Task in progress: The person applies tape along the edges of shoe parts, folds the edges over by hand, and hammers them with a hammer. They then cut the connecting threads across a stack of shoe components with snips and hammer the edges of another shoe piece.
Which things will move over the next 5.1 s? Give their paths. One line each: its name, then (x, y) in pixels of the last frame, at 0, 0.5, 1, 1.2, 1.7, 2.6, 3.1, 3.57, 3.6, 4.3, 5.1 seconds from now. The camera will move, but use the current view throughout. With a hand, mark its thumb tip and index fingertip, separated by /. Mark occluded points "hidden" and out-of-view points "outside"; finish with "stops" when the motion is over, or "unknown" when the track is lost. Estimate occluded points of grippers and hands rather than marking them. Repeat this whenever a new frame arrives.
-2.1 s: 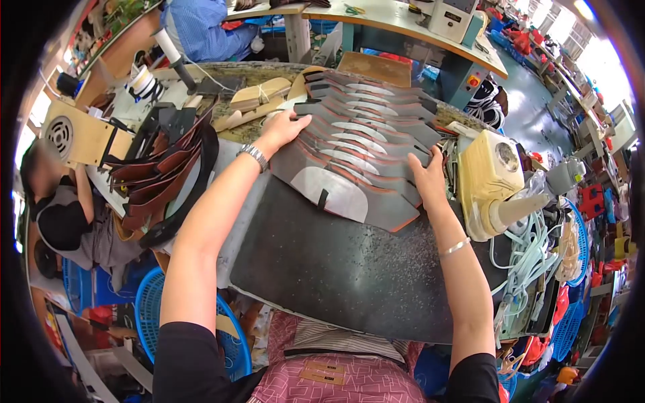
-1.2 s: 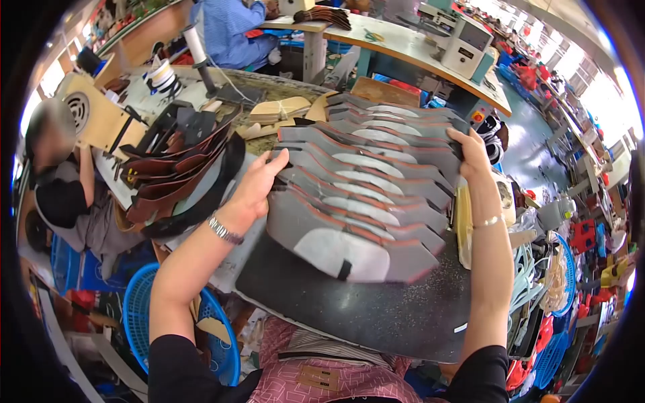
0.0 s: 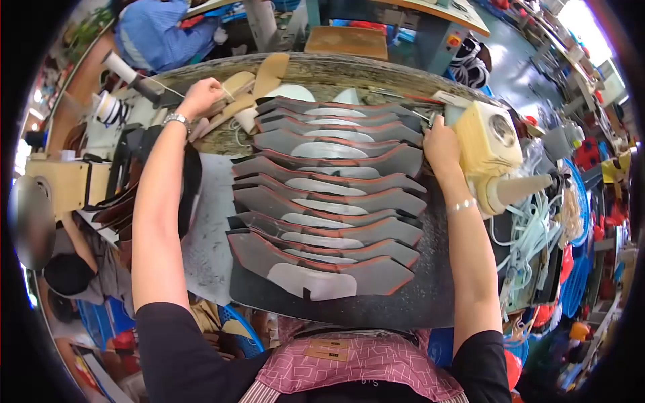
thin white tape strand: (183, 97) (182, 92) (190, 92) (187, 93) (201, 277) (198, 216) (193, 217) (210, 212) (215, 213) (212, 194) (198, 195)
metal thread snips: (427, 120) (449, 97) (429, 194) (416, 180) (380, 319) (359, 263) (272, 242) (398, 256) (402, 256) (345, 247) (287, 228)
left hand: (219, 93)/(217, 87) (224, 86)/(219, 88) (224, 100)/(220, 97) (240, 99)/(232, 96) (281, 328)/(274, 321) (264, 241)/(250, 242) (246, 247)/(241, 245) (264, 260)/(257, 256) (268, 259)/(261, 256) (275, 236)/(257, 235) (253, 235)/(248, 236)
right hand: (427, 133)/(434, 126) (443, 105)/(447, 96) (413, 198)/(416, 187) (393, 188)/(391, 176) (358, 326)/(358, 325) (348, 278)/(358, 254) (286, 253)/(292, 243) (373, 265)/(378, 266) (378, 263)/(381, 263) (336, 260)/(348, 239) (292, 240)/(299, 220)

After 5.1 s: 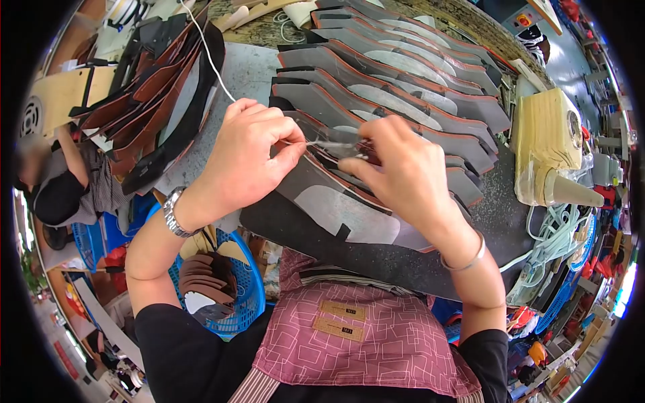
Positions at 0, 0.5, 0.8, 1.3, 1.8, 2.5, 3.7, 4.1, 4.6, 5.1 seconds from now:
thin white tape strand: (223, 86) (250, 84) (245, 72) (234, 61) (257, 54) (252, 47) (275, 32) (272, 17) (279, 22) (271, 24)
metal thread snips: (345, 148) (458, 188) (443, 168) (331, 124) (412, 159) (452, 143) (452, 137) (420, 102) (370, 66) (467, 112)
left hand: (295, 148)/(288, 149) (312, 148)/(299, 148) (320, 133)/(302, 129) (303, 123)/(290, 122) (326, 141)/(327, 131) (335, 100)/(320, 98) (340, 89)/(324, 85) (341, 82)/(317, 73) (343, 85)/(342, 76) (348, 64)/(336, 65)
right hand: (347, 165)/(364, 141) (437, 188)/(445, 186) (440, 180)/(451, 174) (352, 135)/(362, 126) (381, 158)/(394, 159) (437, 152)/(455, 140) (457, 143)/(468, 142) (409, 121)/(423, 101) (357, 86)/(375, 83) (463, 122)/(472, 122)

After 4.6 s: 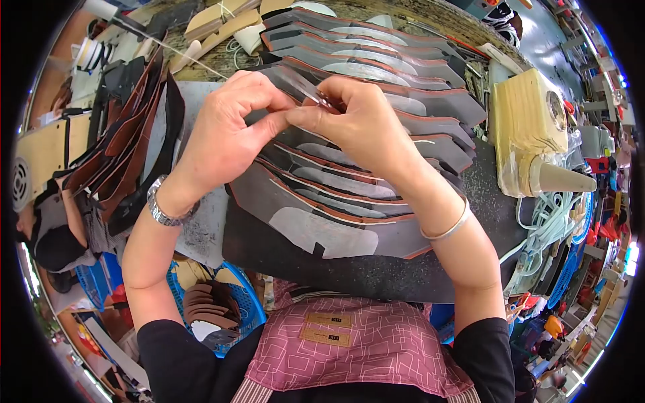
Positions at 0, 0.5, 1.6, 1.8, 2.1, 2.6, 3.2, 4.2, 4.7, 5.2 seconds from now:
thin white tape strand: (210, 69) (210, 66) (206, 54) (227, 52) (218, 51) (225, 37) (212, 32) (234, 25) (223, 19) (234, 6)
metal thread snips: (310, 93) (431, 116) (418, 77) (406, 81) (455, 111) (465, 90) (329, 58) (421, 66) (346, 45) (341, 10)
left hand: (285, 119)/(283, 110) (293, 91)/(283, 94) (284, 80)/(278, 82) (324, 92)/(319, 93) (310, 82)/(301, 82) (316, 66)/(295, 67) (284, 54)/(281, 54) (313, 50)/(301, 54) (302, 43)/(288, 48) (317, 27)/(318, 31)
right hand: (299, 119)/(321, 108) (428, 128)/(438, 125) (382, 91)/(390, 94) (375, 93)/(377, 86) (420, 99)/(431, 106) (451, 90)/(468, 87) (324, 66)/(347, 50) (424, 79)/(433, 72) (345, 54)/(359, 38) (326, 25)/(338, 31)

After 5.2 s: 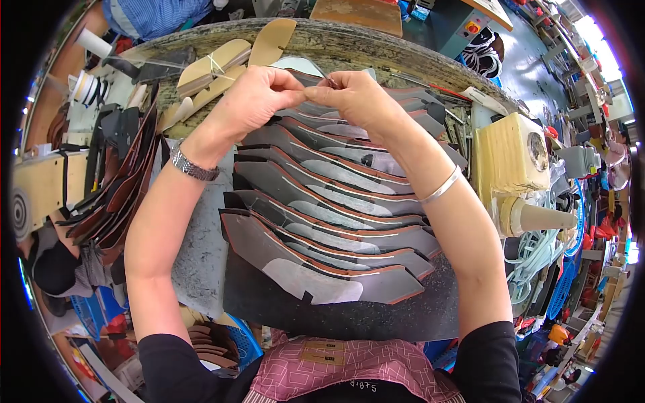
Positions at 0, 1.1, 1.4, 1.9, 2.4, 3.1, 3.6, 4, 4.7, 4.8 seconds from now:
thin white tape strand: (222, 76) (226, 73) (226, 70) (216, 77) (223, 75) (229, 62) (229, 57) (230, 64) (232, 44) (230, 52)
metal thread snips: (324, 79) (424, 104) (351, 100) (322, 82) (410, 84) (334, 85) (320, 54) (411, 76) (339, 77) (322, 76)
left hand: (302, 99)/(303, 101) (310, 102)/(290, 103) (313, 100)/(285, 101) (289, 95)/(287, 96) (303, 86)/(296, 91) (301, 86)/(285, 86) (309, 70)/(306, 77) (306, 71)/(297, 78) (305, 71)/(288, 72) (298, 67)/(284, 74)
right hand: (311, 97)/(322, 100) (412, 110)/(431, 104) (348, 112)/(348, 90) (311, 95)/(326, 83) (401, 97)/(405, 102) (339, 94)/(340, 77) (306, 65)/(318, 75) (404, 86)/(409, 90) (337, 85)/(350, 72) (325, 86)/(336, 72)

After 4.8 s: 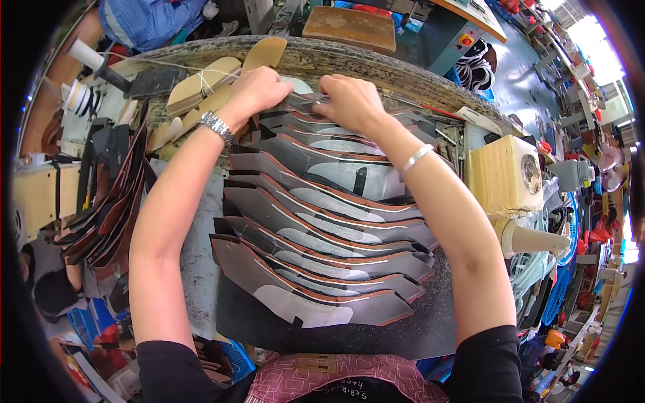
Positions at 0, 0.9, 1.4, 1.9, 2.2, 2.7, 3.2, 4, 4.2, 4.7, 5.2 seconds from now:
stack of grey shoe pieces: (335, 201) (335, 201) (332, 199) (257, 169) (304, 96) (346, 112) (348, 111) (353, 104) (360, 105) (317, 101) (318, 86)
grey shoe piece with white patch: (303, 306) (303, 306) (303, 306) (239, 264) hidden hidden hidden (316, 163) (313, 162) (311, 179) (295, 260)
left hand: (289, 89)/(274, 95) (312, 86)/(311, 74) (354, 118)/(363, 97) (287, 117)/(292, 96) (353, 63)/(349, 46) (341, 144)/(355, 113) (319, 143)/(323, 113) (334, 125)/(316, 110) (328, 120)/(311, 113) (330, 135)/(328, 117) (301, 247)/(301, 238)
right hand: (315, 109)/(327, 94) (418, 238)/(453, 205) (398, 188)/(414, 165) (330, 163)/(333, 152) (373, 174)/(372, 164) (349, 224)/(358, 195) (351, 221)/(357, 194) (353, 225)/(358, 196) (357, 225)/(364, 200) (351, 166)/(358, 146) (313, 150)/(321, 136)

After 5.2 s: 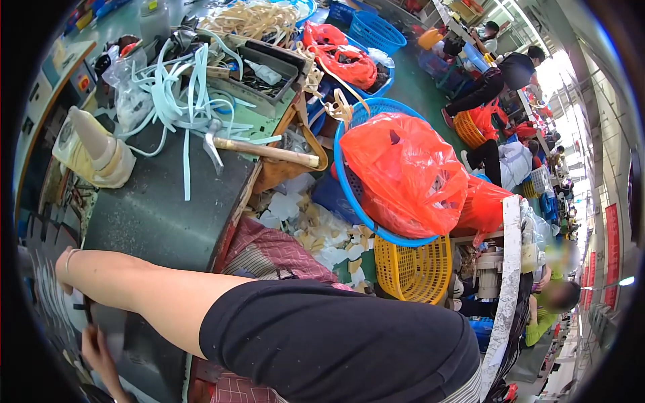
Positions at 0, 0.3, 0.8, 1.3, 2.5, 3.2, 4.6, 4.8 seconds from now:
stack of grey shoe pieces: (48, 277) (53, 281) (61, 270) stops
grey shoe piece with white patch: (111, 338) (148, 390) (196, 298) (211, 301) (229, 310) (243, 309) (244, 262) (240, 275)
hammer with wooden handle: (250, 149) (250, 149) (247, 146) (239, 146) (234, 214) (226, 234) (229, 221) (231, 234)
left hand: (93, 333)/(92, 329) (127, 376)/(123, 369) (172, 268)/(167, 262) (175, 248)/(174, 239) (180, 268)/(173, 255) (179, 287)/(175, 274) (183, 265)/(178, 248) (177, 272)/(173, 256)
right hand: (76, 292)/(75, 281) (82, 299)/(78, 289) (226, 139)/(214, 127) (208, 176)/(183, 159) (196, 225)/(180, 217) (185, 246)/(177, 238) (194, 226)/(182, 213) (193, 234)/(181, 221)

